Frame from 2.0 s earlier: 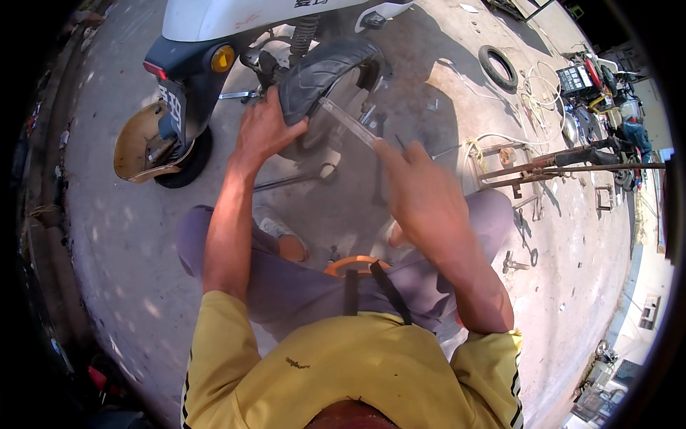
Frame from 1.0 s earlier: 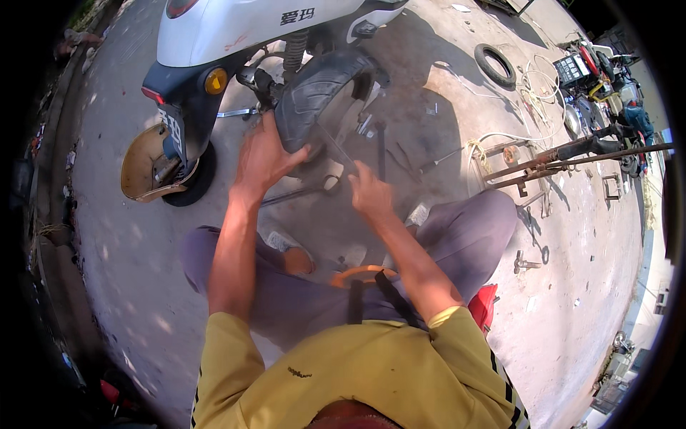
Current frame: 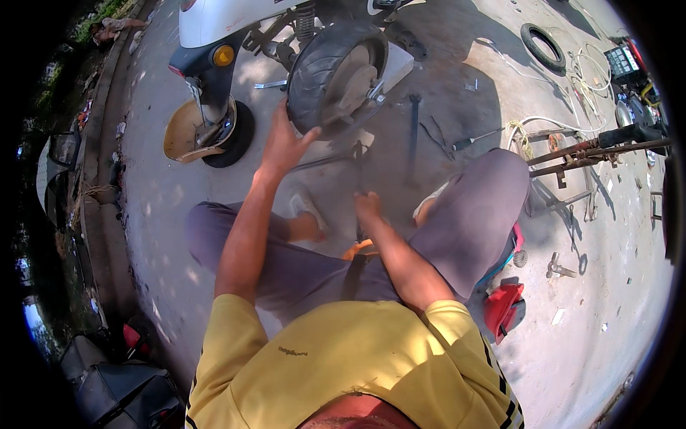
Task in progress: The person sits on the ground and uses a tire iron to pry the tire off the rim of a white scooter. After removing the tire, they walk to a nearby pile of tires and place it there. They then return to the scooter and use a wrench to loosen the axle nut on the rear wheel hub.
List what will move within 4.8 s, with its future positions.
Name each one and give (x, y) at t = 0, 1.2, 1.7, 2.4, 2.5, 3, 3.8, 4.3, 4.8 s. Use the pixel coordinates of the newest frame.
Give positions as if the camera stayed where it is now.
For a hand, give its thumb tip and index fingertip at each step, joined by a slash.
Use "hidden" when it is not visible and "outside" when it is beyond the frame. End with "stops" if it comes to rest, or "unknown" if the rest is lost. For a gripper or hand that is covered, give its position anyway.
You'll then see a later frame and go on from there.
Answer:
worn black scooter tire: (319, 73) (359, 87) (356, 93) (357, 96) (346, 94) (356, 91) (346, 96) (340, 99) (354, 91)
flat steel tire iron: (359, 182) (266, 149) (295, 119) (307, 139) (309, 143) (318, 159) (308, 101) (299, 39) (354, 46)
left hand: (319, 126)/(286, 96) (255, 154)/(249, 162) (266, 117)/(267, 108) (288, 96)/(291, 97) (287, 114)/(289, 121) (306, 182)/(311, 188) (292, 69)/(314, 66) (364, 123)/(318, 87) (360, 124)/(329, 93)
right hand: (357, 192)/(355, 195) (319, 149)/(341, 134) (327, 139)/(352, 128) (332, 135)/(359, 137) (328, 125)/(355, 126) (356, 88)/(370, 102) (207, 129)/(226, 102) (291, 3)/(302, 1) (375, 51)/(397, 42)

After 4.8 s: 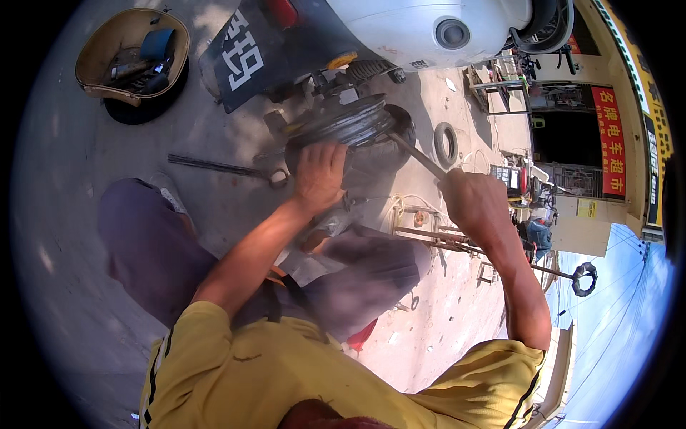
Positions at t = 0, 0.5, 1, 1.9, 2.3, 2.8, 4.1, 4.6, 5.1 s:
worn black scooter tire: (362, 159) (362, 157) (363, 163) (346, 183) (325, 196) (255, 205) (231, 205) (211, 216) (101, 281)
flat steel tire iron: (423, 160) (414, 172) (398, 182) (377, 168) (376, 178) (337, 191) (323, 197) stops
left hand: (342, 182)/(345, 147) (339, 186)/(342, 146) (334, 187)/(337, 151) (321, 201)/(323, 165) (298, 218)/(297, 182) (246, 224)/(228, 191) (255, 225)/(220, 202) (233, 243)/(195, 229) (115, 297)/(96, 322)
right hand: (443, 187)/(457, 193) (432, 206)/(443, 211) (413, 218)/(420, 219) (389, 214)/(387, 212) (390, 210)/(390, 206) (361, 208)/(357, 202) (317, 254)/(317, 243) (318, 248)/(315, 245) (406, 279)/(401, 277)

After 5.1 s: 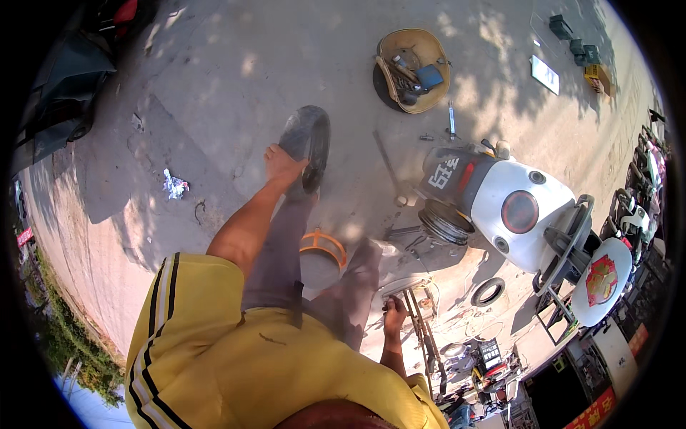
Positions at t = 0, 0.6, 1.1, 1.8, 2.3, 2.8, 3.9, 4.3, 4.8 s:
worn black scooter tire: (307, 148) (218, 131) (193, 129) (260, 5) (271, 60) (247, 159) (260, 340) (258, 340) (286, 376)
left hand: (306, 162)/(277, 151) (211, 141)/(186, 134) (185, 133)/(160, 115) (242, 17)/outside (263, 61)/(291, 25) (240, 159)/(277, 130) (251, 336)/(273, 342) (255, 342)/(276, 343) (280, 374)/(296, 377)
right hand: (390, 298)/(389, 296) (394, 291)/(390, 291) (419, 230)/(416, 230) (208, 249)/(204, 245) (167, 234)/(168, 231) (129, 254)/(133, 251) (137, 289)/(138, 283) (178, 361)/(177, 358) (203, 359)/(203, 356)

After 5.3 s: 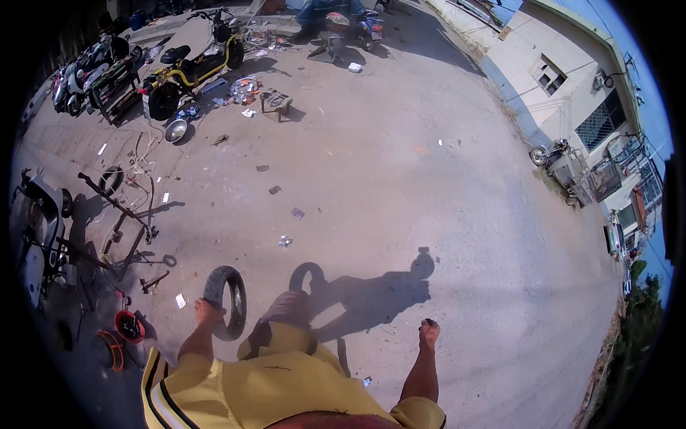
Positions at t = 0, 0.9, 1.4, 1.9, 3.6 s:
worn black scooter tire: (225, 302) (306, 176) (339, 148) (362, 119) (396, 58)
left hand: (225, 313)/(204, 302) (306, 185)/(285, 176) (341, 151)/(322, 145) (364, 119)/(348, 112) (395, 57)/(388, 54)
right hand: (423, 322)/(422, 320) (395, 282)/(392, 286) (441, 118)/(441, 119) (437, 175)/(435, 179) (445, 85)/(445, 86)

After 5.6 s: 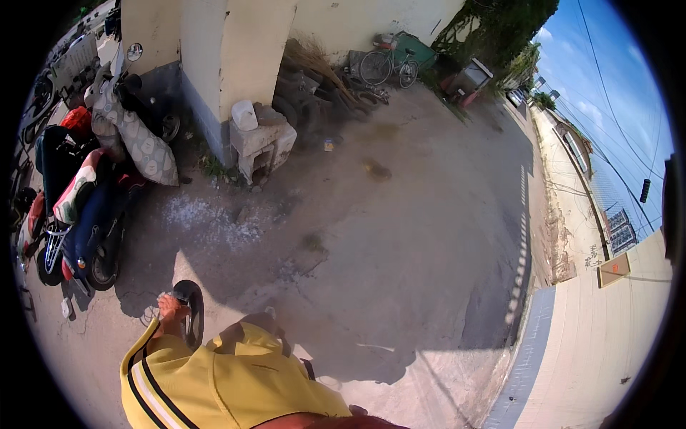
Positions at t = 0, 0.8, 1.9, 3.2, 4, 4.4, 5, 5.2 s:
worn black scooter tire: (188, 313) (306, 180) (301, 83) (273, 66) hidden hidden hidden hidden
left hand: (187, 315)/(166, 300) (307, 181)/(284, 172) (296, 77)/(281, 84) (267, 273)/(264, 281) (174, 353)/(155, 310) (266, 405)/(260, 390) (294, 397)/(297, 378) outside
right hand: (349, 404)/(346, 405) (381, 306)/(380, 308) (385, 220)/(384, 223) (374, 197)/(373, 199) (315, 180)/(318, 176) (238, 187)/(239, 179) (129, 263)/(128, 248) (155, 274)/(151, 265)

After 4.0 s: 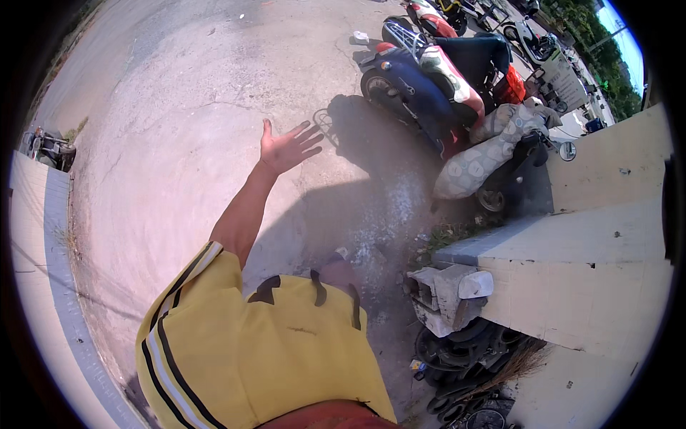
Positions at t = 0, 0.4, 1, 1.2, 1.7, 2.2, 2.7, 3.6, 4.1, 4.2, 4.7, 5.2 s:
left hand: (264, 120)/(310, 124) (193, 174)/(210, 181) (188, 203)/(202, 220) (179, 126)/(185, 146) (199, 57)/(201, 75) (207, 39)/(213, 54) outside outside outside unknown
right hand: (375, 349)/(379, 354) (401, 268)/(410, 272) (370, 125)/(385, 130) (352, 148)/(363, 148) (359, 89)/(371, 100) (352, 21)/(367, 28) (344, 28)/(354, 39) outside outside outside outside outside

